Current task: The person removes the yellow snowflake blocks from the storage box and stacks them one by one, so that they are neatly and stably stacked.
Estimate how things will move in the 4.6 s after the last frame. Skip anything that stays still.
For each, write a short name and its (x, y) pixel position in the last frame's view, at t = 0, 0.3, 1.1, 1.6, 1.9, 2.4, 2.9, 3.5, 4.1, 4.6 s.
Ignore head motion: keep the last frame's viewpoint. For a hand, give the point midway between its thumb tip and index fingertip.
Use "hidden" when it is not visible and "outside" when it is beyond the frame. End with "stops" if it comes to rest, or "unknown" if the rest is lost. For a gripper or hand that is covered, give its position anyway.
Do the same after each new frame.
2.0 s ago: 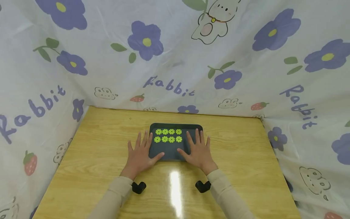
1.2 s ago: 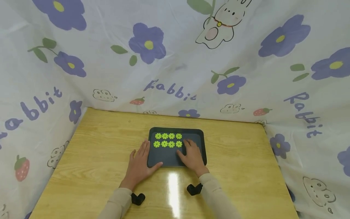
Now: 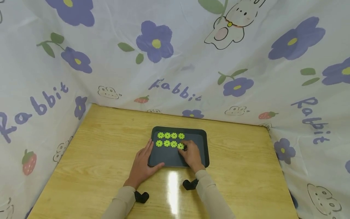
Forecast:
yellow snowflake block: (180, 146) (181, 147) (192, 144) (217, 149) (216, 152) stops
right hand: (174, 145) (175, 147) (187, 143) (210, 147) (210, 150) (212, 151) (208, 137) (180, 136) (178, 138) (177, 139)

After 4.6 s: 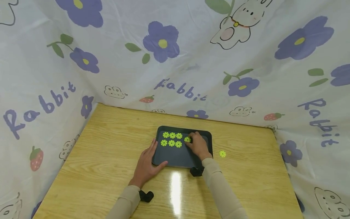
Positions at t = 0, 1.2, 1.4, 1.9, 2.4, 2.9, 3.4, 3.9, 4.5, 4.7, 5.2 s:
yellow snowflake block: (187, 140) (189, 142) (189, 142) (194, 140) (216, 139) (227, 150) (224, 153) stops
right hand: (182, 139) (182, 142) (183, 144) (188, 140) (209, 139) (221, 150) (218, 153) stops

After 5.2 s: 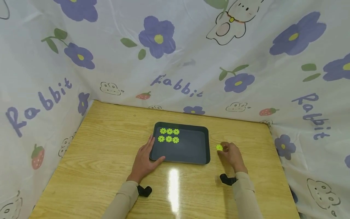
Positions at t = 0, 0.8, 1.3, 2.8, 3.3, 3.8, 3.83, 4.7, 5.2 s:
yellow snowflake block: (176, 140) (176, 140) (176, 140) (176, 141) (176, 142) (178, 140) (179, 140) (219, 140) (222, 147)
right hand: (214, 147) (189, 131) (172, 140) (171, 141) (171, 142) (173, 141) (174, 141) (213, 141) (216, 147)

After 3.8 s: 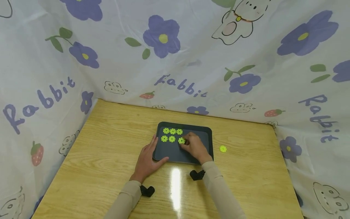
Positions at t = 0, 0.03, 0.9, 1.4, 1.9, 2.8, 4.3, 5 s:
yellow snowflake block: (182, 141) (182, 140) (223, 141) (226, 148) (224, 149) stops
right hand: (176, 141) (177, 141) (216, 141) (220, 148) (218, 149) (216, 148) (175, 136) (175, 137)

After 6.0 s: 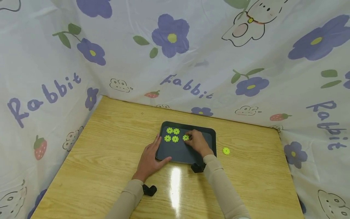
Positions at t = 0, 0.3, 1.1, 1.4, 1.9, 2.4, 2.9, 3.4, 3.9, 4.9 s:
yellow snowflake block: (186, 137) (186, 138) (196, 136) (208, 136) (225, 138) (229, 149) stops
right hand: (179, 138) (180, 138) (189, 137) (200, 135) (218, 138) (222, 148) (220, 148) (221, 149) (221, 149) (193, 132)

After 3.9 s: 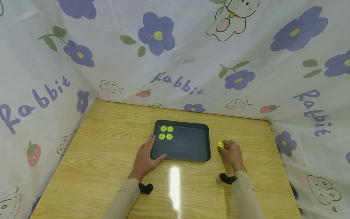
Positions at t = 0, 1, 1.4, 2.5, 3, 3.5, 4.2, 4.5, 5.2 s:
yellow snowflake block: (170, 136) (170, 136) (170, 136) (172, 139) (173, 139) (181, 136) (209, 136) (224, 140) (222, 144)
right hand: (215, 144) (185, 129) (169, 134) (166, 138) (167, 139) (175, 137) (202, 135) (217, 139) (216, 142)

